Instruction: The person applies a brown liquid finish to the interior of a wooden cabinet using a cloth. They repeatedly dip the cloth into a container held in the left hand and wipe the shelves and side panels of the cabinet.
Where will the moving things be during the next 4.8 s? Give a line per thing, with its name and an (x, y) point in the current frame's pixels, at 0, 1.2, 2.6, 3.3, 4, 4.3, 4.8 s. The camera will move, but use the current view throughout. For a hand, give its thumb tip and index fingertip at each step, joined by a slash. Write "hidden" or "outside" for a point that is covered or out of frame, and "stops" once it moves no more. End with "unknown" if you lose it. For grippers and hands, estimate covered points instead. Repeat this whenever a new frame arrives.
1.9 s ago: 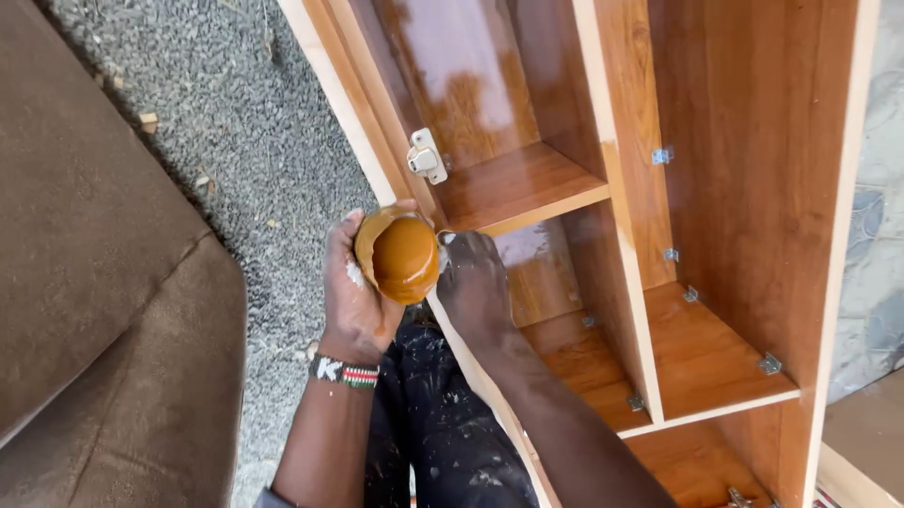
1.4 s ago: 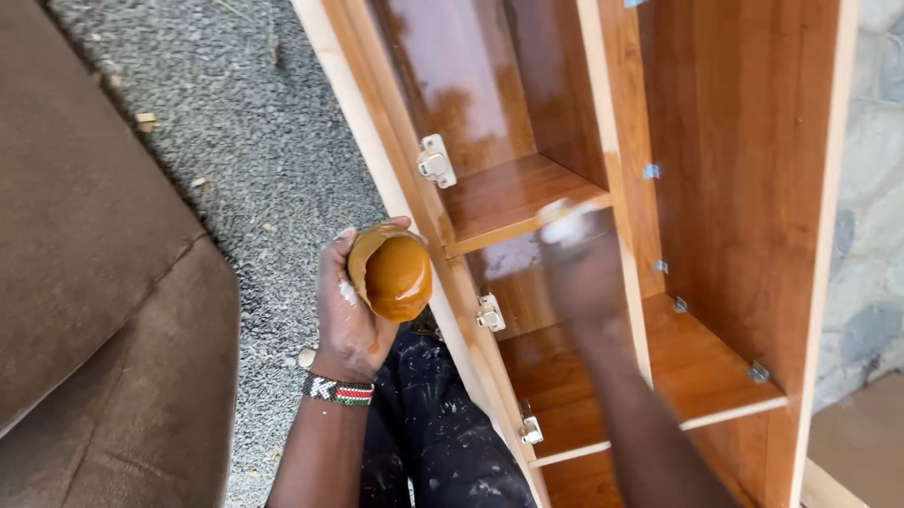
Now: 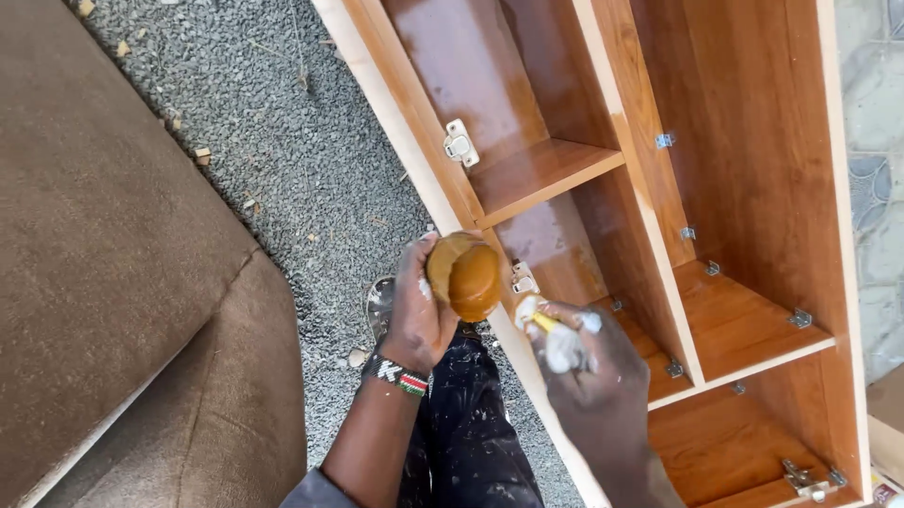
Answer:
small cut plastic container of brown finish: (465, 275) (529, 320) (423, 298) (399, 288) (506, 368) (529, 396) (533, 406)
white cloth applicator with yellow stick: (551, 332) (563, 369) (475, 282) (521, 378) (522, 434) (531, 423) (547, 442)
left hand: (428, 237)/(461, 240) (511, 275)/(517, 286) (403, 256)/(429, 259) (386, 247)/(430, 254) (501, 328)/(510, 344) (534, 363)/(543, 375) (543, 369)/(552, 381)
right hand: (542, 338)/(547, 313) (564, 378)/(545, 356) (474, 288)/(481, 276) (511, 379)/(528, 369) (516, 440)/(532, 425) (532, 445)/(546, 418) (540, 445)/(543, 431)

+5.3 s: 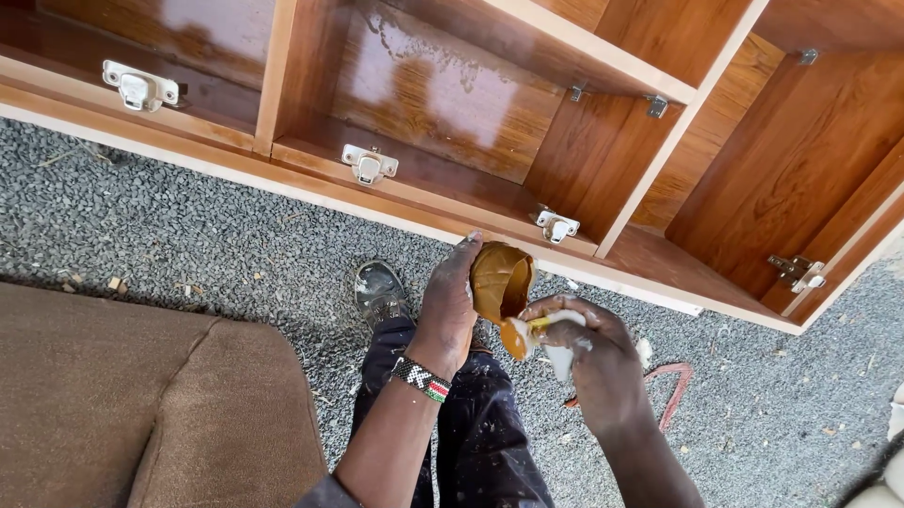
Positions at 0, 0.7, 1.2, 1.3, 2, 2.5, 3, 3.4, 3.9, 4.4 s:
small cut plastic container of brown finish: (501, 281) (504, 286) (457, 281) (427, 278) (299, 273) (356, 278) (419, 299) (488, 296) (529, 317) (548, 329)
white cloth applicator with yellow stick: (542, 333) (557, 339) (547, 321) (537, 283) (474, 246) (552, 272) (568, 274) (612, 287) (600, 353) (573, 354)
left hand: (475, 239)/(493, 250) (477, 244)/(494, 244) (427, 245)/(454, 245) (395, 241)/(410, 244) (244, 236)/(289, 229) (312, 232)/(353, 233) (383, 255)/(404, 259) (457, 246)/(482, 255) (513, 272)/(542, 286) (543, 293)/(564, 308)
right hand: (541, 329)/(537, 335) (558, 323)/(546, 328) (556, 319)/(543, 307) (535, 289)/(534, 273) (461, 248)/(481, 238) (544, 265)/(552, 269) (558, 270)/(575, 265) (611, 292)/(609, 280) (600, 356)/(597, 351) (573, 368)/(573, 355)

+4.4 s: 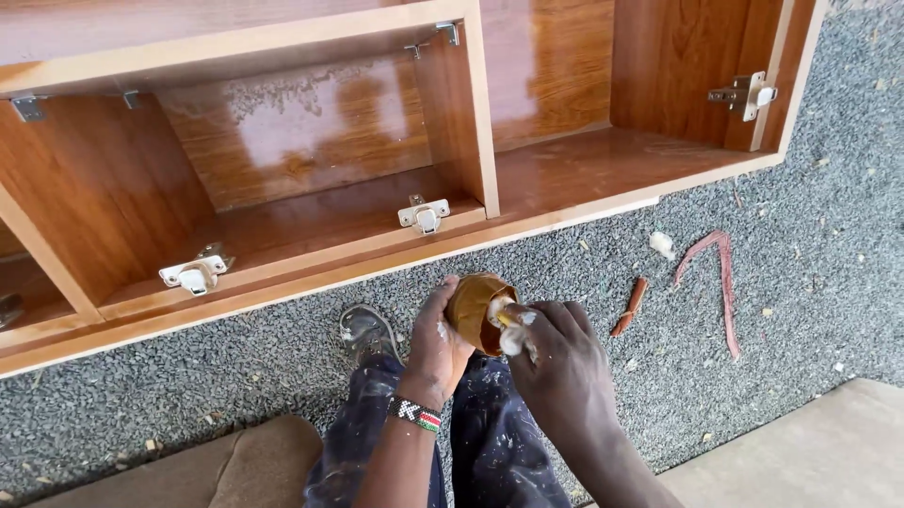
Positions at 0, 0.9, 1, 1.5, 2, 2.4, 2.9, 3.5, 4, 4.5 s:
small cut plastic container of brown finish: (479, 310) (490, 309) (493, 311) (487, 312) (423, 315) (437, 314) (454, 313) (476, 312) (505, 322) (519, 325)
white cloth applicator with yellow stick: (510, 325) (530, 344) (529, 347) (539, 343) (452, 267) (392, 277) (426, 275) (507, 326) (523, 334) (568, 352)
left hand: (452, 279)/(488, 278) (457, 282)/(468, 267) (462, 280)/(492, 289) (458, 280)/(484, 283) (396, 288)/(413, 290) (390, 295)/(409, 294) (423, 292)/(437, 300) (455, 282)/(494, 287) (487, 290)/(517, 290) (499, 290)/(531, 295)
right hand: (517, 339)/(510, 326) (529, 350)/(516, 335) (536, 344)/(515, 339) (528, 351)/(520, 341) (442, 278)/(457, 265) (394, 288)/(393, 265) (428, 284)/(424, 262) (502, 345)/(505, 319) (532, 349)/(527, 331) (571, 349)/(556, 349)

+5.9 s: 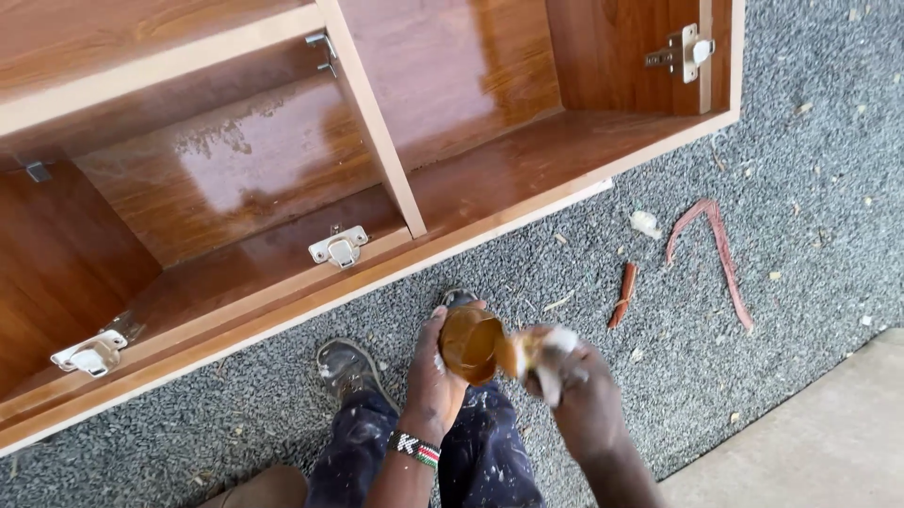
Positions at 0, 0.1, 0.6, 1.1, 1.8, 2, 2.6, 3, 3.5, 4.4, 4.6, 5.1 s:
small cut plastic container of brown finish: (470, 343) (457, 338) (417, 335) (429, 329) (465, 314) (478, 318) (482, 324) (492, 322) (530, 322) (560, 274) (504, 202) (464, 162)
white cloth applicator with yellow stick: (538, 356) (539, 286) (550, 218) (521, 221) (595, 240) (516, 328) (507, 335) (538, 341) (571, 347) (665, 314) (622, 268) (519, 224)
left hand: (438, 313)/(478, 307) (423, 309)/(461, 304) (381, 312)/(414, 300) (395, 308)/(426, 299) (433, 294)/(472, 289) (441, 292)/(485, 287) (450, 294)/(490, 289) (455, 291)/(495, 285) (501, 289)/(535, 285) (540, 216)/(580, 233) (484, 141)/(526, 168) (443, 91)/(479, 126)
right hand: (541, 352)/(526, 358) (543, 297)/(533, 283) (545, 226)/(540, 240) (515, 247)/(513, 255) (593, 250)/(607, 235) (521, 349)/(516, 321) (505, 348)/(509, 328) (552, 342)/(524, 344) (577, 353)/(561, 345) (666, 320)/(652, 310) (650, 263)/(602, 264) (548, 225)/(526, 212)

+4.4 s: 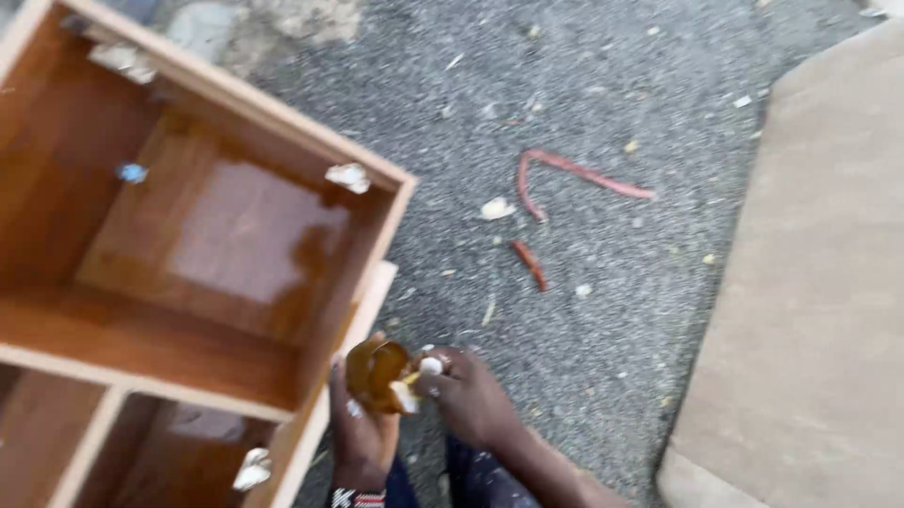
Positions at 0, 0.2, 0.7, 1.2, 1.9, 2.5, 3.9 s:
small cut plastic container of brown finish: (379, 375) (303, 375) (265, 371) (269, 349) (325, 284) (317, 287) (204, 502)
white cloth applicator with yellow stick: (414, 381) (396, 354) (350, 350) (357, 324) (424, 182) (417, 235) (356, 358)
left hand: (333, 359)/(375, 337) (257, 360)/(304, 339) (215, 355)/(263, 336) (221, 331)/(274, 313) (276, 266)/(325, 248) (266, 269)/(313, 246) outside/(192, 453)
right hand: (413, 387)/(407, 383) (405, 340)/(387, 357) (367, 335)/(351, 336) (379, 325)/(360, 331) (417, 187)/(416, 190) (415, 243)/(418, 253) (363, 364)/(365, 367)

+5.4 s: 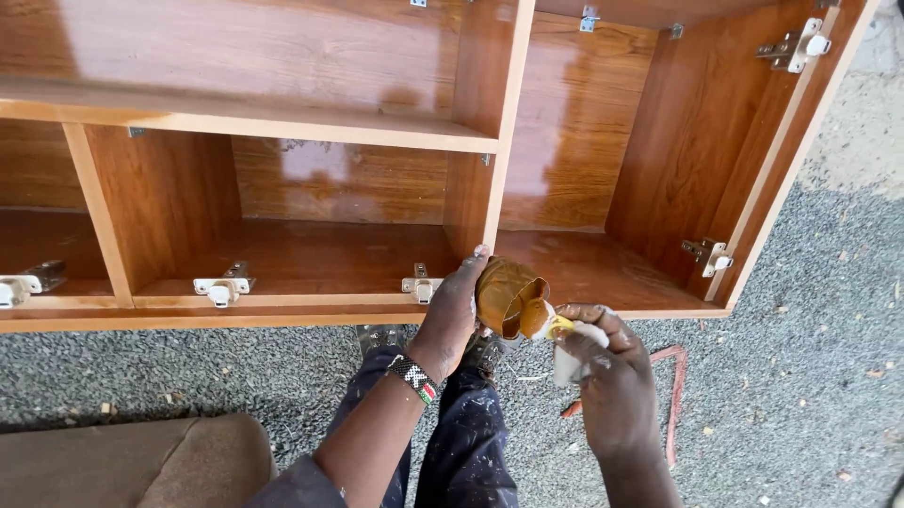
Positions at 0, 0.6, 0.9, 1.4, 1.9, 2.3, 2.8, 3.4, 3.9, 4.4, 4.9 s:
small cut plastic container of brown finish: (510, 296) (520, 290) (533, 286) (540, 290) (430, 271) (413, 285) (409, 291) (418, 288) (438, 274) (479, 269) (516, 276)
white cloth applicator with yellow stick: (564, 336) (566, 344) (560, 337) (587, 352) (489, 303) (500, 284) (491, 302) (512, 181) (531, 140) (541, 294) (538, 291)
left hand: (481, 247)/(496, 272) (489, 244)/(505, 272) (502, 258)/(510, 238) (512, 254)/(523, 272) (394, 238)/(413, 241) (374, 252)/(402, 247) (371, 262)/(403, 252) (379, 262)/(411, 251) (399, 247)/(431, 235) (434, 240)/(458, 237) (471, 247)/(493, 238)
right hand: (568, 332)/(559, 323) (569, 339)/(554, 328) (568, 333)/(553, 336) (596, 336)/(571, 342) (492, 313)/(496, 306) (513, 287)/(501, 275) (505, 305)/(504, 298) (512, 204)/(510, 196) (540, 178)/(530, 162) (541, 300)/(534, 274) (540, 292)/(531, 277)

